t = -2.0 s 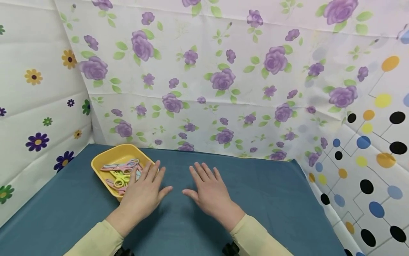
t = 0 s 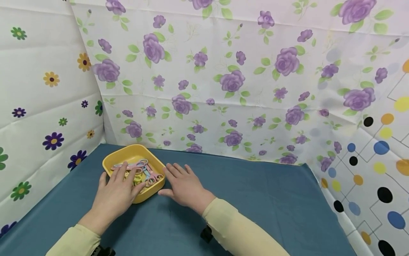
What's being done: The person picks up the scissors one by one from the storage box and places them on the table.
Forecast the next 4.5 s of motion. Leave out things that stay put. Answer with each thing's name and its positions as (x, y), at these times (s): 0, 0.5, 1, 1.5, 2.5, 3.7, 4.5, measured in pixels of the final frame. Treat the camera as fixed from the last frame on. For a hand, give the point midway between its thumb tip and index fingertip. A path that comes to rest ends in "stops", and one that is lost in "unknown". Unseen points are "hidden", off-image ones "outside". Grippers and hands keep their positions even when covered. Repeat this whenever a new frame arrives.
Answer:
yellow plastic storage box: (135, 172) (135, 172) (135, 173) (136, 173) (140, 173) (150, 173) (164, 173)
pink scissors: (130, 169) (130, 169) (131, 169) (131, 169) (136, 169) (147, 169) (161, 168)
light blue scissors: (133, 165) (133, 165) (135, 166) (136, 165) (141, 165) (152, 166) (167, 165)
left hand: (140, 175) (137, 177) (133, 181) (134, 181) (133, 179) (136, 177) (149, 176)

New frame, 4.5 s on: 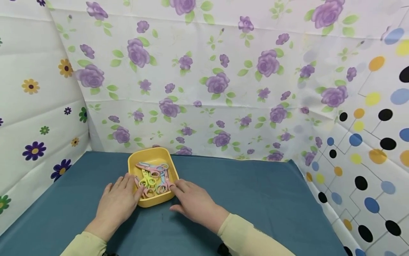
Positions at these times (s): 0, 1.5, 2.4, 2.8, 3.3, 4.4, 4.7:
yellow plastic storage box: (153, 176) (179, 177) (194, 179) (198, 180) stops
pink scissors: (150, 171) (175, 170) (190, 173) (194, 173) stops
light blue scissors: (155, 168) (180, 168) (194, 170) (197, 170) (199, 171) (194, 169) (194, 169)
left hand: (139, 180) (165, 180) (178, 180) (182, 181) (184, 183) (185, 188) unknown
right hand: (169, 195) (191, 200) (206, 203) (208, 205) (210, 209) (212, 207) (213, 205)

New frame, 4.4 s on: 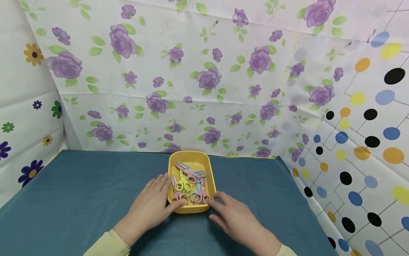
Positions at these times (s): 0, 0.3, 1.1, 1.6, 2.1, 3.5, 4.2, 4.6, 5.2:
right hand: (205, 207) (205, 205) (198, 184) (192, 179) (190, 178) (186, 179) (186, 181) (186, 181) (189, 178)

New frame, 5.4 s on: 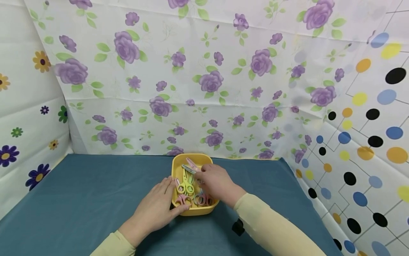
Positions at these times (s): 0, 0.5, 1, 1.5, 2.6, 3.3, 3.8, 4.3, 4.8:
pink scissors: (197, 169) (206, 167) (219, 165) (238, 170) (268, 180) (280, 181) stops
right hand: (194, 180) (201, 178) (214, 176) (232, 179) (260, 187) (271, 186) (275, 186) stops

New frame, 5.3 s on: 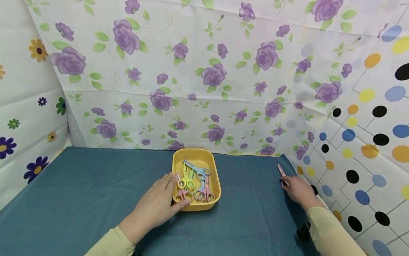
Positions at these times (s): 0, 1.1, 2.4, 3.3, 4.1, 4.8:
right hand: (277, 182) (275, 180) (228, 169) (203, 174) (196, 178) (192, 180)

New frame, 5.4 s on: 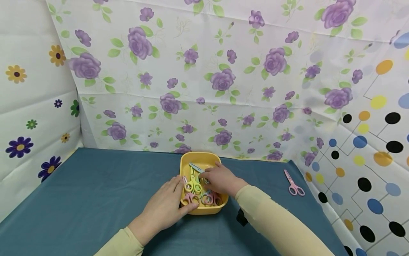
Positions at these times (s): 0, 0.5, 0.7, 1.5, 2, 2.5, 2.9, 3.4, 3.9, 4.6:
light blue scissors: (203, 172) (203, 172) (203, 172) (203, 173) (203, 173) (203, 171) (203, 169) (208, 167) (211, 164) (227, 163)
right hand: (199, 181) (201, 182) (201, 181) (201, 183) (201, 183) (201, 181) (200, 179) (204, 176) (207, 173) (223, 172)

